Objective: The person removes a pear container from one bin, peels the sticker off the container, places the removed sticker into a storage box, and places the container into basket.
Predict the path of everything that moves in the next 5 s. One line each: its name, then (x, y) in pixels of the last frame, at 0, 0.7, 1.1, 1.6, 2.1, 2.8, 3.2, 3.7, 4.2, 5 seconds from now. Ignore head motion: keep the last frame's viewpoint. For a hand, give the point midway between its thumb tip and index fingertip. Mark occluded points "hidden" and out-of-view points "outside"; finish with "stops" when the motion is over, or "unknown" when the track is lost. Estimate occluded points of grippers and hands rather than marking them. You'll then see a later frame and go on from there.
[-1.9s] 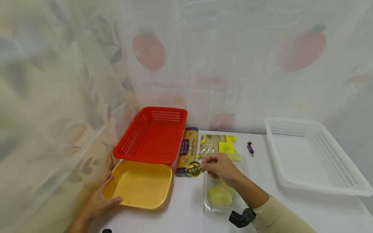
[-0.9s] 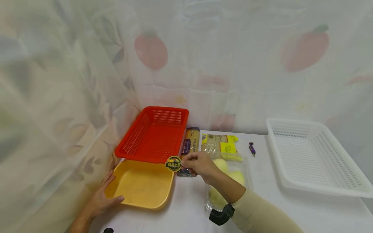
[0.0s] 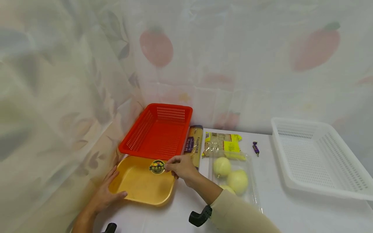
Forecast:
round black and gold sticker: (157, 167) (150, 172) (148, 176) (143, 175) (142, 176) (142, 179) (143, 181) stops
right hand: (160, 168) (152, 173) (150, 176) (145, 175) (143, 176) (143, 178) (144, 178) (143, 179) (140, 178) (136, 177)

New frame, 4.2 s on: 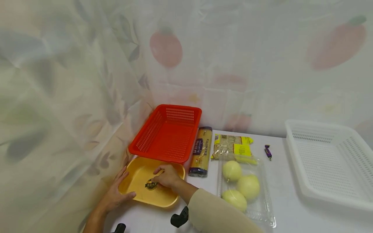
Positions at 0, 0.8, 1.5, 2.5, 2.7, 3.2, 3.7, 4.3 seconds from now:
right hand: (148, 179) (144, 178) (160, 177) (204, 169) (213, 168) (237, 166) (256, 170) (261, 176)

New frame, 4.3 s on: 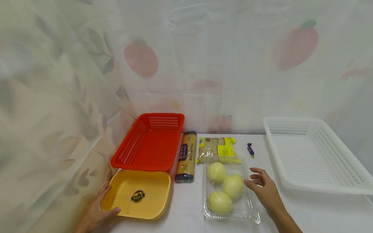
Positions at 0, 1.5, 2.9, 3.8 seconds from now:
left hand: (110, 196) (106, 187) (162, 171) (194, 175)

